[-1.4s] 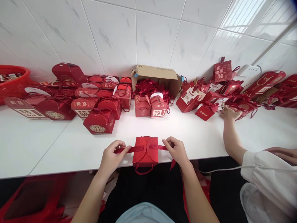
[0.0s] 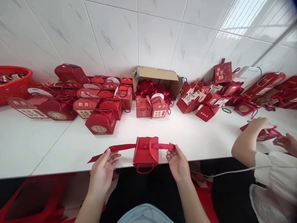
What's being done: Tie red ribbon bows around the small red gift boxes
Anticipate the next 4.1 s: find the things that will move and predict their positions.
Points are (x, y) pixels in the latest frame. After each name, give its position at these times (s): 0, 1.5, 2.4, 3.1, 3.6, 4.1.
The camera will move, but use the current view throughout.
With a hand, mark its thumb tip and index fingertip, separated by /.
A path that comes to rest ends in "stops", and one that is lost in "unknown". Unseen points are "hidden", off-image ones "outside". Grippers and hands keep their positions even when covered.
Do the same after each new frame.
small red gift box with cord handle: (146, 153) (148, 163) (148, 175) (150, 181) (150, 171) (153, 159)
red satin ribbon: (153, 146) (147, 150) (147, 159) (151, 166) (152, 156) (155, 146)
left hand: (112, 149)/(111, 151) (121, 117)/(118, 114) (128, 102)/(126, 99) (141, 102)/(140, 98) (134, 87)/(130, 83) (151, 92)/(146, 89)
right hand: (176, 145)/(171, 144) (187, 121)/(180, 118) (190, 111)/(185, 115) (191, 111)/(187, 116) (198, 103)/(191, 107) (188, 100)/(186, 101)

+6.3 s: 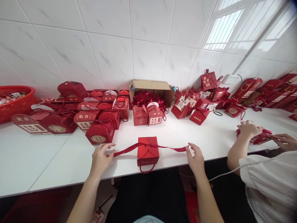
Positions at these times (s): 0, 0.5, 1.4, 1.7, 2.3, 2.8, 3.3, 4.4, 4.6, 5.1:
red satin ribbon: (148, 145) (148, 146) (147, 146) (147, 146) (147, 146) (155, 141) (148, 142) (150, 141) (151, 141) (146, 141)
left hand: (114, 149)/(114, 146) (141, 146)/(140, 141) (143, 148)/(133, 151) (143, 148)/(132, 151) (141, 146)/(136, 139) (152, 143)/(153, 143) (147, 142)/(146, 141) (156, 133)/(157, 139) (150, 129)/(153, 131) (143, 142)/(142, 145)
right hand: (187, 147)/(187, 145) (157, 146)/(153, 139) (157, 144)/(160, 149) (157, 145)/(164, 149) (162, 143)/(167, 155) (165, 141)/(163, 144) (150, 144)/(147, 144) (148, 147)/(146, 150) (149, 143)/(148, 150) (149, 143)/(153, 143)

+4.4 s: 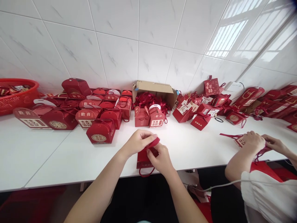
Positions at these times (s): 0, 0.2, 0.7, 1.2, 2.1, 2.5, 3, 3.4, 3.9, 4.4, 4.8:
small red gift box with cord handle: (146, 157) (146, 156) (146, 156) (146, 154) (147, 153) (148, 153) (152, 156) (151, 158) stops
red satin ribbon: (152, 144) (153, 143) (147, 143) (148, 143) (150, 144) (150, 144) (156, 148) (154, 151) (153, 152) stops
left hand: (159, 136)/(159, 142) (153, 131)/(155, 133) (144, 144)/(143, 147) (146, 142)/(145, 143) (149, 143)/(147, 142) (150, 146)/(150, 146) (150, 145)/(152, 145) (150, 145)/(152, 149) (148, 146)/(151, 149) (147, 143)/(146, 146) (148, 151)/(147, 150)
right hand: (149, 149)/(147, 152) (150, 145)/(149, 152) (150, 145)/(154, 145) (149, 146)/(147, 141) (152, 145)/(149, 151) (152, 146)/(148, 148) (159, 151)/(155, 147) (160, 159)/(155, 152) (157, 148)/(151, 148) (159, 152)/(147, 153) (159, 151)/(147, 154)

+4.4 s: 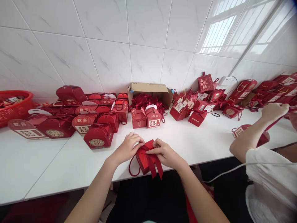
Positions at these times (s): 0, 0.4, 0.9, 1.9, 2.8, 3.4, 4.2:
left hand: (144, 144)/(144, 147) (146, 152)/(145, 151) (149, 150)/(146, 154) (153, 151)/(149, 151) (153, 149)/(150, 151) (153, 153)/(150, 152) (152, 152)/(144, 154)
right hand: (157, 152)/(145, 154) (157, 151)/(146, 154) (157, 150)/(148, 155) (158, 145)/(157, 145) (155, 144)/(155, 146) (158, 142)/(158, 144) (158, 142)/(159, 145)

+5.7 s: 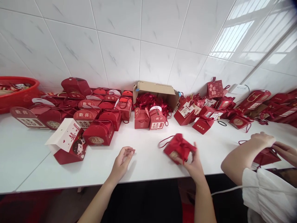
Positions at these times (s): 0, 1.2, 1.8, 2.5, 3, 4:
small red gift box with cord handle: (178, 150) (205, 132) stops
red satin ribbon: (184, 146) (206, 123) stops
small red gift box with rounded flaps: (157, 118) (157, 118) (157, 118) (148, 146) (145, 159) (165, 160)
red satin ribbon: hidden (157, 116) (180, 115) (201, 169) (166, 167) (160, 169)
left hand: (133, 152)/(133, 150) (131, 152)/(131, 151) (139, 142)/(136, 139) (141, 143)/(136, 132) (141, 154)/(146, 153) (143, 155)/(152, 148)
right hand: (178, 157)/(195, 142) (159, 111)/(159, 111) (185, 118)/(186, 120) (208, 140)/(208, 129) (168, 160)/(164, 157) (161, 164)/(154, 159)

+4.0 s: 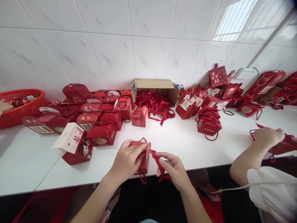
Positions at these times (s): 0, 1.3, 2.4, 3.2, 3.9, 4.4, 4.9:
red satin ribbon: (159, 165) (155, 178) (145, 170) (149, 173) (141, 153) (133, 150) (141, 152)
left hand: (142, 152)/(151, 144) (143, 151)/(150, 147) (131, 148)/(126, 144) (133, 154)/(129, 144) (124, 151)/(124, 156) (100, 161)/(98, 165) (128, 146)/(129, 152)
right hand: (159, 159)/(153, 155) (156, 150)/(153, 144) (137, 148)/(136, 156) (134, 148)/(135, 156) (135, 146)/(134, 145) (160, 163)/(159, 167) (154, 157)/(154, 160)

